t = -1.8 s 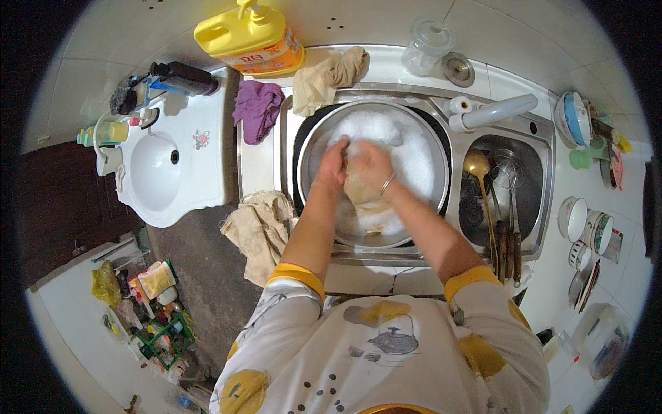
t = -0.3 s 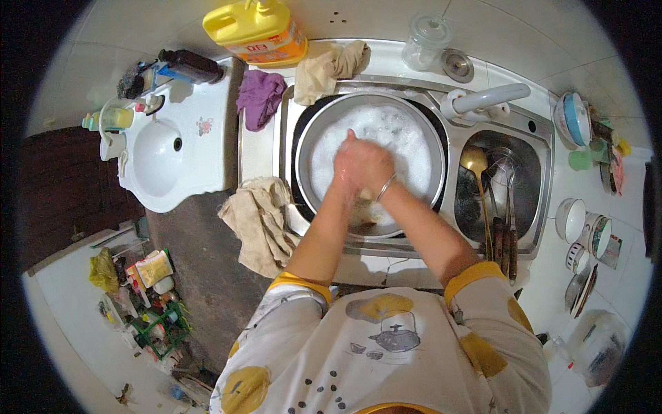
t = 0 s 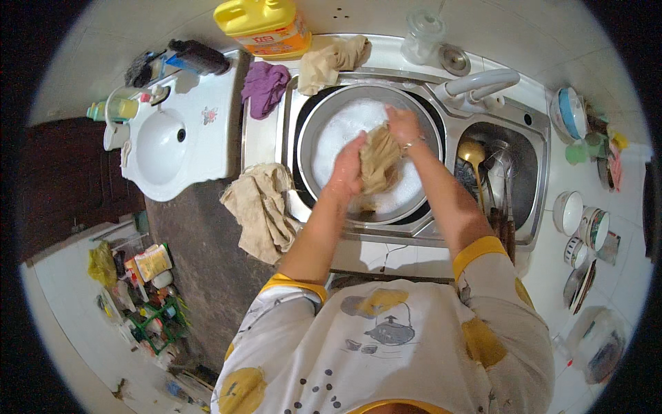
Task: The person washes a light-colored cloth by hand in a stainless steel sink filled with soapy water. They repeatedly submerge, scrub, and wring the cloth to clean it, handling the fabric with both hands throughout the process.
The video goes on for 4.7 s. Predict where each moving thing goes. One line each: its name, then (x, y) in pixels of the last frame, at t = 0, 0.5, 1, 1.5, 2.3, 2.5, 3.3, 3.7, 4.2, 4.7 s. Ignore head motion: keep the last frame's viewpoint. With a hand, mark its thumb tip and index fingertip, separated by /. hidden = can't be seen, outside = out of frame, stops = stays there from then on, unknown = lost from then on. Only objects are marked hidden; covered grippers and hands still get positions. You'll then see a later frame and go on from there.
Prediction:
wet tan cloth: (380, 160) (367, 158) (358, 162) (340, 178) (369, 176) (371, 165) (378, 180) (368, 192) (365, 184) (371, 187)
left hand: (354, 136)/(369, 140) (312, 168)/(309, 139) (359, 138)/(363, 134) (300, 154)/(335, 148) (337, 145)/(340, 140) (342, 125)/(346, 127) (352, 128)/(364, 136) (348, 129)/(361, 137) (347, 127)/(350, 134) (343, 122)/(358, 128)
right hand: (382, 108)/(384, 123) (423, 125)/(414, 124) (379, 157)/(371, 137) (374, 178)/(366, 162) (407, 145)/(409, 153) (390, 120)/(395, 124) (345, 141)/(351, 138) (351, 132)/(358, 134) (358, 132)/(362, 135) (347, 130)/(352, 128)

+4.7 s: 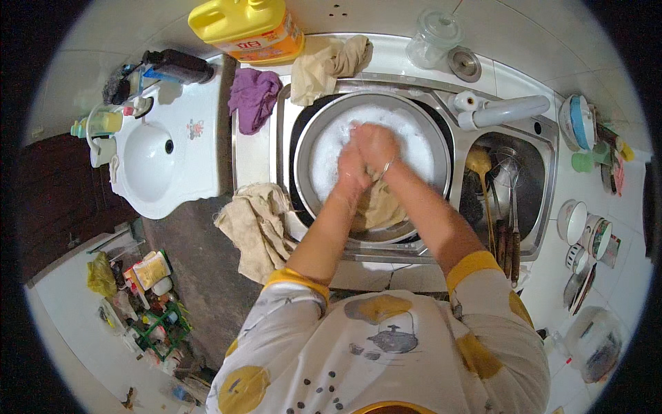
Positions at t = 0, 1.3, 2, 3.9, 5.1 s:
wet tan cloth: (376, 202) (371, 205) (368, 187) (370, 204) (366, 189)
left hand: (346, 130)/(362, 137) (353, 136)/(369, 140) (345, 138)/(348, 142) (358, 137)/(372, 147) (335, 149)/(343, 145)
right hand: (351, 140)/(355, 136) (344, 145)/(352, 146) (373, 132)/(379, 139) (349, 142)/(354, 143) (393, 172)/(396, 165)

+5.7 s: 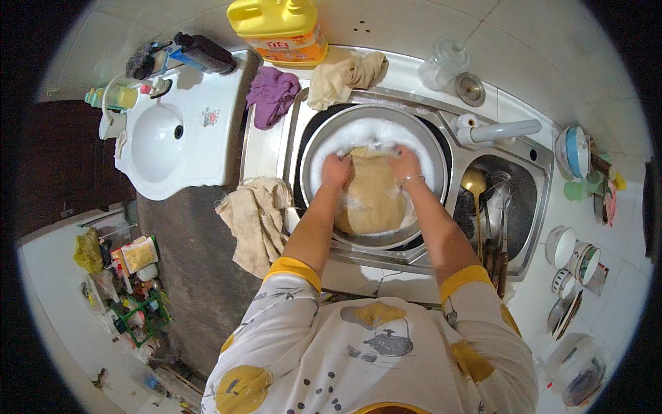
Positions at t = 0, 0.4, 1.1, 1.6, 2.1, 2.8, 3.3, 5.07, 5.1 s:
wet tan cloth: (370, 193) (378, 202) (367, 193) (375, 207) (367, 178) (364, 215) (370, 193) (376, 183) (375, 179)
left hand: (352, 156)/(341, 160) (364, 149)/(378, 155) (345, 153)/(347, 156) (372, 139)/(385, 141) (344, 139)/(351, 138) (368, 148)/(376, 152) (349, 151)/(346, 158) (352, 151)/(351, 154) (351, 149)/(349, 151)
right hand: (387, 158)/(393, 148) (371, 148)/(373, 149) (385, 155)/(388, 150) (366, 147)/(369, 147) (388, 141)/(390, 139) (355, 159)/(362, 160) (389, 151)/(392, 151) (401, 145)/(404, 142) (399, 145)/(402, 141)

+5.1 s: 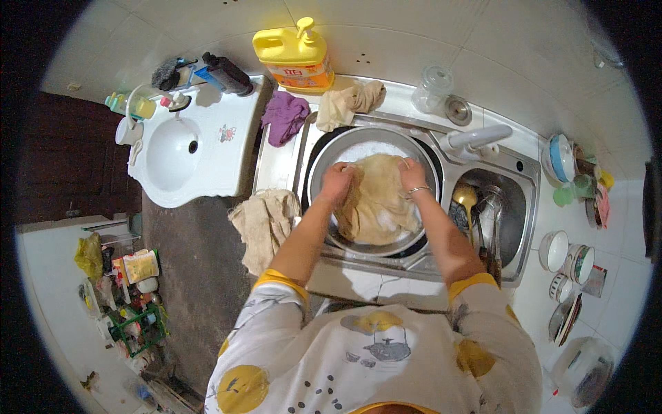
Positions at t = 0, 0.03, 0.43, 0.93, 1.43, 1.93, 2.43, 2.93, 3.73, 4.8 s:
wet tan cloth: (376, 199) (375, 196) (366, 209) (365, 225) (374, 206) (383, 212) (369, 213) (368, 220) (379, 203) (366, 222)
left hand: (355, 169)/(354, 173) (354, 168)/(352, 170) (353, 165)/(360, 166) (361, 165)/(372, 171) (355, 171)/(357, 171) (356, 157)/(363, 165) (357, 175)/(351, 170) (364, 172)/(374, 176) (364, 188)/(366, 187) (371, 169)/(371, 172)
right hand: (399, 165)/(402, 162) (397, 165)/(400, 162) (370, 171)/(369, 168) (353, 174)/(361, 181) (394, 166)/(395, 163) (354, 177)/(360, 179) (383, 177)/(388, 173) (361, 169)/(365, 173) (393, 165)/(385, 167) (361, 169)/(366, 173)

